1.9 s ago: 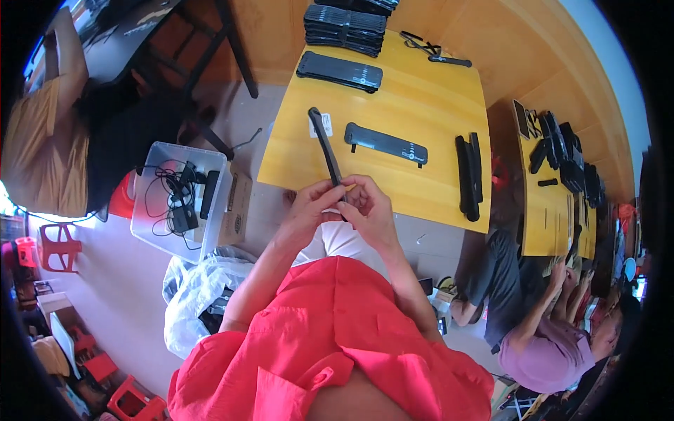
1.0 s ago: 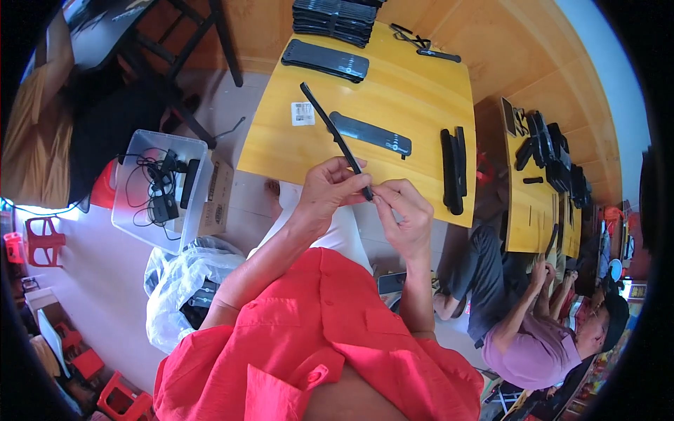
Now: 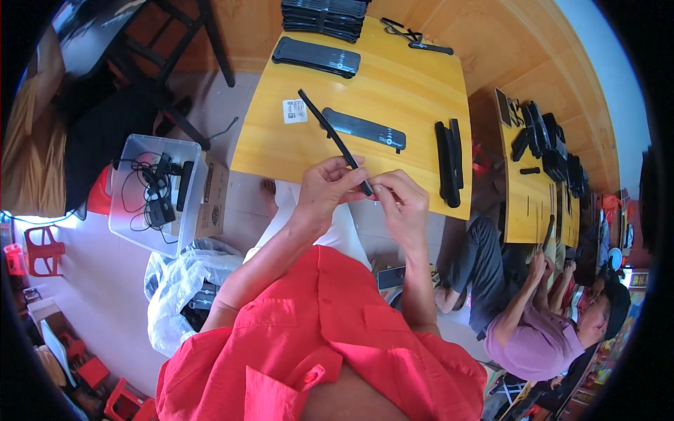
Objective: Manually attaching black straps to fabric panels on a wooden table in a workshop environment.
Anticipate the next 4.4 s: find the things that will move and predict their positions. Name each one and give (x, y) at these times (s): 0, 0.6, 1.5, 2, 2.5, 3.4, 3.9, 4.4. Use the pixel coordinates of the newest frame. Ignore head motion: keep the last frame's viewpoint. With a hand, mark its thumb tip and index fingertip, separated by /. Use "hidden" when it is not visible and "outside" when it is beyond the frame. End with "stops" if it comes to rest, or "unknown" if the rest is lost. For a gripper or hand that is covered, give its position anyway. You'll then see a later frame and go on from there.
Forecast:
stack of black straps: (335, 137) (337, 141) (325, 160) (359, 178) (376, 208) (233, 151) (269, 139) (267, 137)
black strap with white logo: hidden hidden hidden hidden (379, 218) (504, 213) (454, 203) (359, 219)
left hand: (361, 169)/(361, 162) (361, 170)/(364, 164) (355, 205)/(332, 212) (353, 201)/(347, 216) (360, 222)/(343, 241) (187, 180)/(190, 205) (258, 171)/(266, 194) (364, 216)/(370, 191)
right hand: (377, 188)/(374, 181) (379, 195)/(379, 185) (361, 201)/(357, 196) (359, 205)/(362, 206) (397, 202)/(397, 221) (541, 195)/(531, 207) (499, 208)/(493, 204) (400, 220)/(393, 213)

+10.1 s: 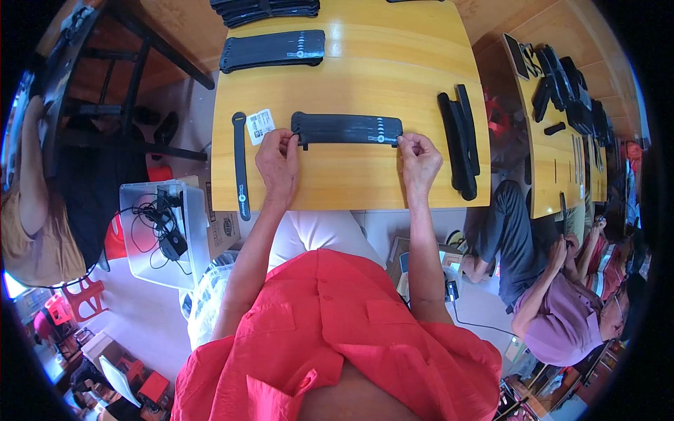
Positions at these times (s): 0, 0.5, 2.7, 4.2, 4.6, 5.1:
stack of black straps: (240, 164) (240, 164) (246, 171) (316, 145) (306, 145) (309, 142)
left hand: (294, 138)/(291, 136) (295, 137)/(291, 135) (235, 219)/(248, 215) (372, 202)/(366, 189) (366, 199)/(362, 184) (359, 200)/(354, 192)
right hand: (401, 139)/(403, 139) (402, 137)/(403, 137) (268, 207)/(247, 194) (393, 224)/(390, 215) (388, 219)/(381, 208) (372, 214)/(368, 209)

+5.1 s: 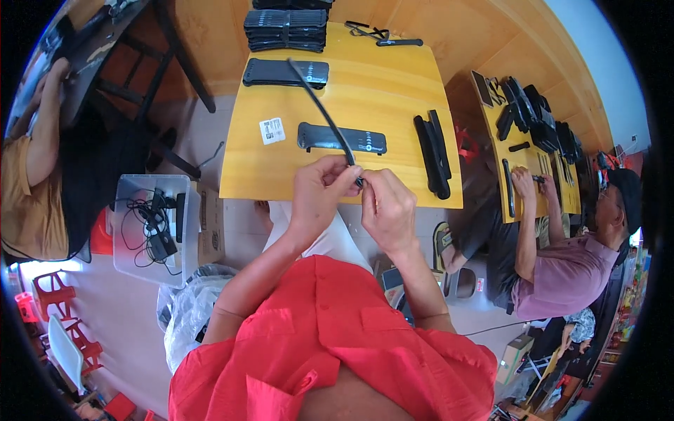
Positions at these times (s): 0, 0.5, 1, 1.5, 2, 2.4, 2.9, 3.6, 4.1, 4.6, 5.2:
stack of black straps: (330, 121) (363, 162) (319, 151) (301, 198) (219, 146) (248, 145) (248, 151) stops
black strap with white logo: hidden (353, 203) (320, 153) (336, 174) (546, 115) (471, 164) (524, 169) (318, 201) (376, 160) (355, 163) (344, 154)
left hand: (361, 169)/(356, 169) (340, 213)/(332, 225) (307, 193)/(310, 214) (283, 197)/(279, 220) (189, 194)/(194, 206) (243, 177)/(246, 193) (252, 182)/(248, 200) (307, 213)/(311, 209) (336, 156)/(338, 160) (315, 154)/(313, 154) (303, 148)/(299, 146)
right hand: (370, 185)/(367, 178) (361, 203)/(354, 201) (318, 190)/(328, 198) (369, 157)/(368, 166) (545, 142)/(532, 146) (525, 163)/(516, 160) (540, 187)/(538, 178) (357, 196)/(352, 184) (426, 165)/(424, 162) (398, 167)/(400, 162) (384, 157)/(387, 155)

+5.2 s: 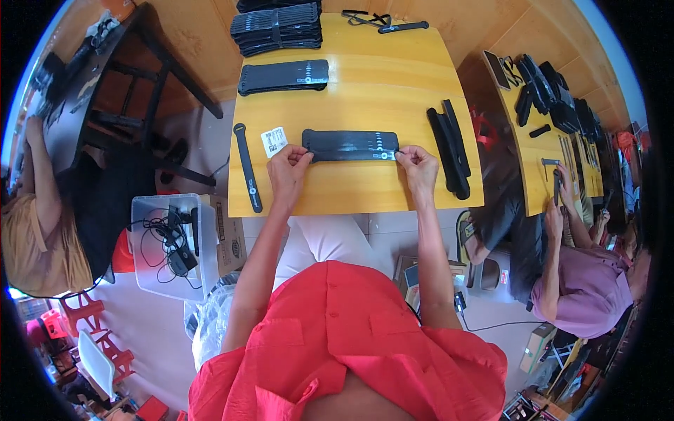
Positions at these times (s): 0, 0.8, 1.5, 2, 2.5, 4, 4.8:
right hand: (397, 154)/(400, 152) (400, 156)/(401, 154) (399, 156)/(401, 154) (399, 155)/(400, 153) (399, 155)/(401, 153) (400, 152)/(402, 152) (413, 57)/(412, 44)

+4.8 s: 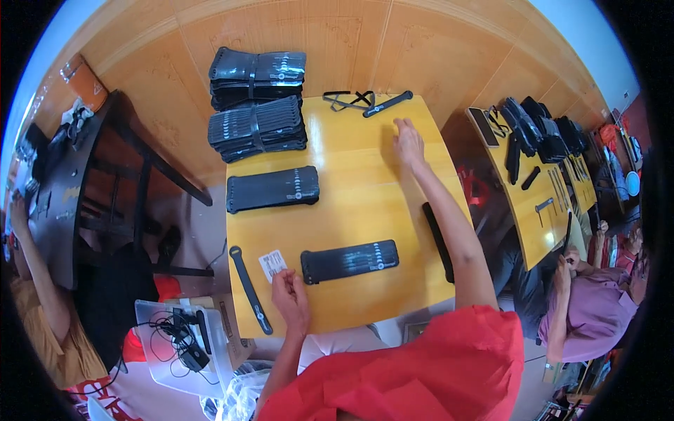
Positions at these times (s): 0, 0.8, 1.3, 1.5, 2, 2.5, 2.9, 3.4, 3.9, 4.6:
stack of black straps: (388, 103) (392, 110) (436, 93) (464, 82) (429, 68) (405, 67) (431, 51) (461, 50) (489, 60) (506, 73)
tangle of thin black ties: (350, 101) (355, 114) (389, 102) (427, 88) (400, 100) (372, 112) (396, 131) (403, 144) (418, 189) (438, 198)
right hand: (397, 137)/(394, 123) (380, 107)/(389, 104) (423, 95)/(425, 95) (451, 82)/(453, 82) (420, 77)/(423, 74) (400, 93)/(404, 82) (426, 87)/(421, 72) (450, 98)/(444, 79) (473, 127)/(466, 98) (487, 140)/(482, 110)

